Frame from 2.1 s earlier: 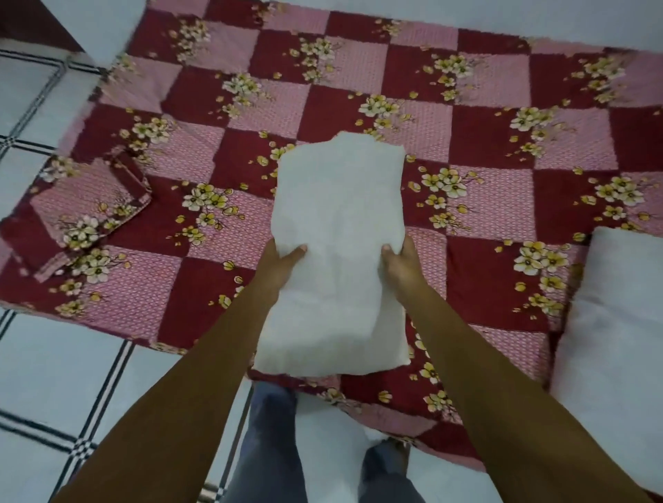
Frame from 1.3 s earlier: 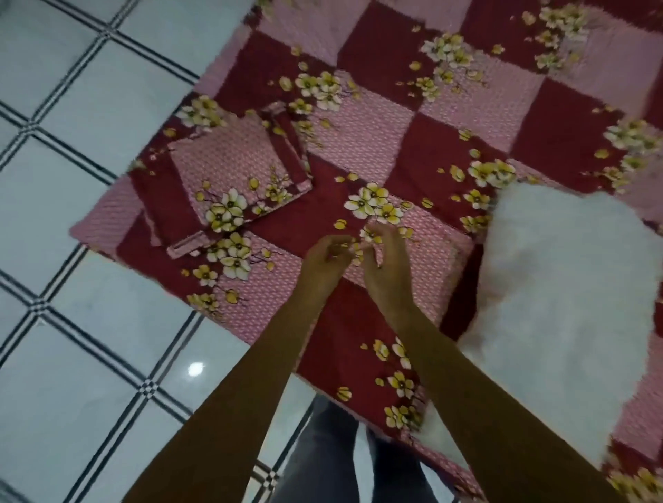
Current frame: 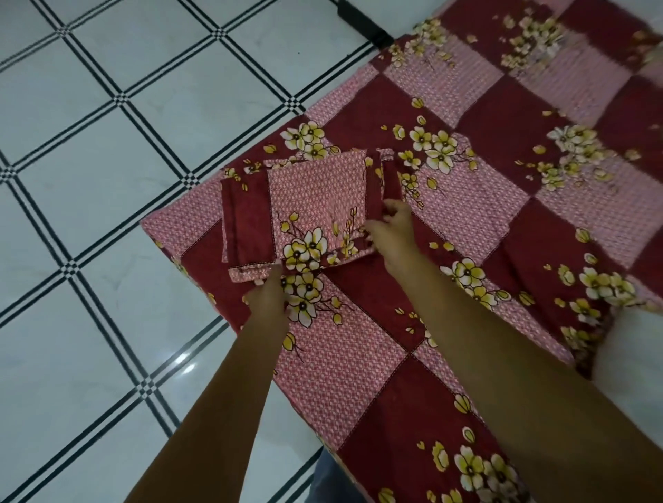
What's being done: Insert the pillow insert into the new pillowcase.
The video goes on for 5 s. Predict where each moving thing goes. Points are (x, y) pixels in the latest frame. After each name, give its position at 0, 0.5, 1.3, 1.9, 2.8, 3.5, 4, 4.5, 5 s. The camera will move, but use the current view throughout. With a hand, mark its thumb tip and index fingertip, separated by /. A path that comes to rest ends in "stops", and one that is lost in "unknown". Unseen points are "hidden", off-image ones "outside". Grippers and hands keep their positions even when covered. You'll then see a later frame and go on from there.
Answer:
white pillow insert: (634, 368) (634, 368) (634, 368) (634, 368) (634, 368) (634, 368) outside outside outside
red and pink floral pillowcase: (309, 213) (453, 294) (426, 333) (463, 322) (456, 309) (471, 333) (462, 319) (450, 316) (450, 316)
left hand: (281, 259)/(277, 279) (418, 263)/(422, 254) (385, 412)/(394, 386) (410, 327)/(391, 310) (478, 472)/(504, 451) (452, 496)/(461, 469) outside/(535, 462) outside outside
right hand: (365, 226)/(378, 207) (557, 397)/(563, 342) (504, 390)/(490, 379) (619, 351)/outside (595, 338)/(593, 329) outside outside outside outside

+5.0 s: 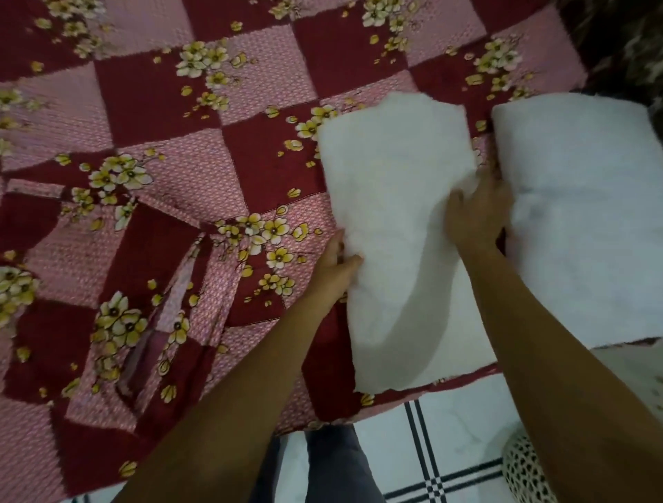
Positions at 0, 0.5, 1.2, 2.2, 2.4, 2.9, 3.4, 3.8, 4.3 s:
white pillow insert: (406, 244) (406, 232) (406, 232) (413, 236) (408, 233) (412, 264) (398, 374) (381, 393) (362, 391)
red and pink floral pillowcase: (104, 296) (116, 299) (147, 317) (141, 313) (140, 312) (140, 311) (145, 307) (146, 307) (137, 304)
left hand: (362, 256)/(346, 229) (182, 395)/(153, 390) (222, 435)/(224, 436) (296, 308)/(283, 276) (299, 310)/(287, 281) (265, 350)/(256, 329) (220, 397)/(221, 363) (195, 386)/(195, 360) (190, 363)/(191, 341)
right hand: (457, 190)/(479, 175) (224, 265)/(239, 252) (292, 258)/(277, 240) (394, 227)/(481, 202) (396, 223)/(468, 200) (414, 246)/(425, 226) (381, 371)/(379, 320) (363, 401)/(363, 347) (338, 393)/(331, 299)

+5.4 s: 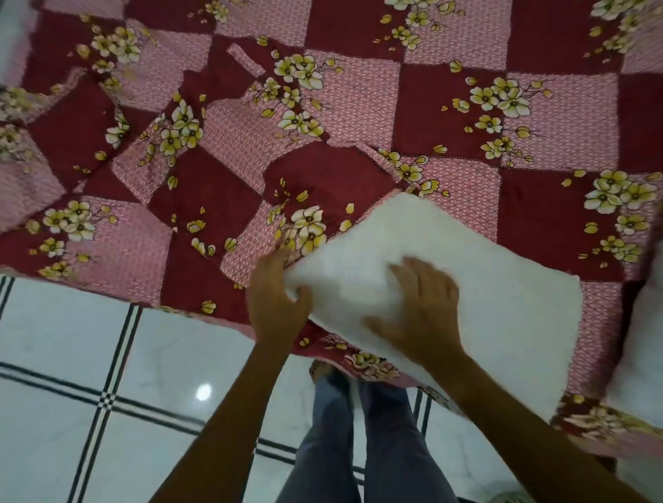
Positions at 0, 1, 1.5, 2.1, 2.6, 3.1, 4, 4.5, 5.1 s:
white pillow insert: (435, 306) (419, 293) (420, 293) (421, 259) (421, 260) (403, 252) (439, 293) (443, 279) (442, 257)
red and pink floral pillowcase: (259, 195) (252, 192) (270, 171) (376, 126) (362, 129) (314, 147) (379, 127) (370, 154) (350, 157)
left hand: (304, 286)/(288, 252) (324, 290)/(304, 303) (381, 158)/(376, 159) (364, 203)/(368, 185) (327, 243)/(321, 234) (321, 321)/(314, 324) (514, 197)/(510, 205) (354, 296)/(340, 263) (349, 327)/(343, 295)
right hand: (364, 310)/(394, 263) (402, 262)/(433, 221) (419, 259)/(421, 225) (441, 206)/(463, 204) (358, 243)/(392, 204) (336, 261)/(357, 216) (443, 218)/(446, 213) (365, 301)/(435, 253) (372, 248)/(394, 235)

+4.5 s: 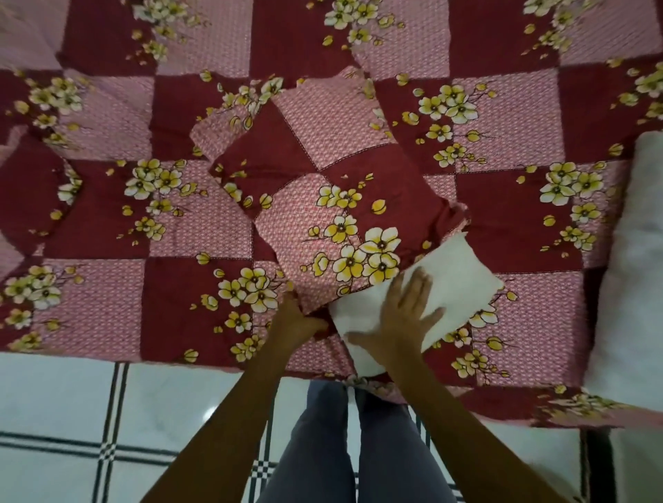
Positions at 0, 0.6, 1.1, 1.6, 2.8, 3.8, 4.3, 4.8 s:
white pillow insert: (414, 299) (410, 279) (419, 283) (412, 295) (386, 278) (430, 245) (390, 251) hidden
red and pink floral pillowcase: (326, 187) (306, 194) (320, 187) (358, 186) (328, 191) (330, 187) stops
left hand: (331, 329)/(314, 297) (329, 363)/(321, 329) (423, 236)/(416, 204) (468, 237)/(458, 242) (306, 338)/(296, 334) (306, 297)/(305, 290) (322, 289)/(331, 270) (321, 301)/(327, 297)
right hand: (343, 331)/(404, 273) (341, 280)/(362, 261) (427, 281)/(428, 275) (435, 251)/(426, 243) (351, 297)/(357, 300) (451, 248)/(446, 235) (445, 242)/(444, 206) (449, 250)/(448, 240)

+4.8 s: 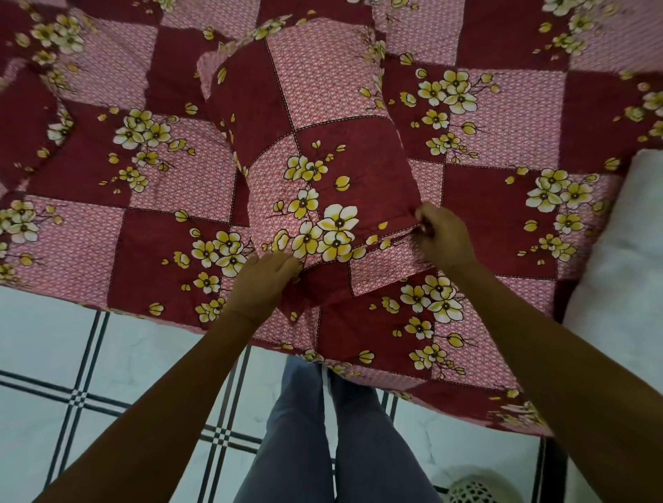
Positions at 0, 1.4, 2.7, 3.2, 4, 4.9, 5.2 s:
red and pink floral pillowcase: (314, 156) (315, 165) (324, 20) (322, 188) (338, 193) (329, 182) (316, 168)
left hand: (285, 269)/(291, 266) (286, 294)/(296, 284) (227, 62)/(281, 86) (290, 261)/(287, 263) (344, 336)/(304, 273) (303, 168)/(258, 145) (302, 145)/(283, 117)
right hand: (422, 238)/(422, 228) (434, 239)/(432, 229) (340, 135)/(324, 88) (317, 349)/(313, 343) (469, 215)/(468, 223) (398, 161)/(421, 154) (322, 116)/(332, 84)

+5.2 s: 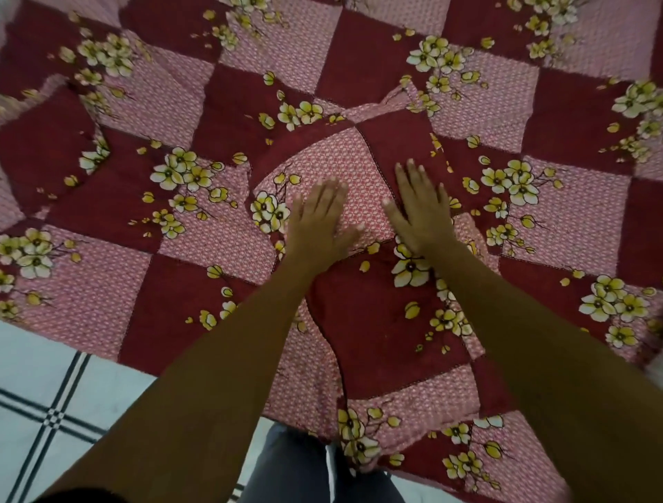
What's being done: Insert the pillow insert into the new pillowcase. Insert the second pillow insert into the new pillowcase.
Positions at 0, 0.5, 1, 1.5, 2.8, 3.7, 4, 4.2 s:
red and pink floral pillowcase: (378, 259) (373, 247) (390, 256) outside outside outside outside outside
plump white pillow insert: (657, 373) (657, 373) (657, 373) (657, 373) (657, 373) (657, 373) (630, 428) (626, 421)
left hand: (362, 227)/(343, 189) (317, 240)/(285, 243) (342, 269)/(325, 259) (648, 252)/(583, 230) outside outside outside outside
right hand: (388, 200)/(401, 166) (451, 220)/(456, 217) (472, 252)/(474, 251) outside outside outside outside outside

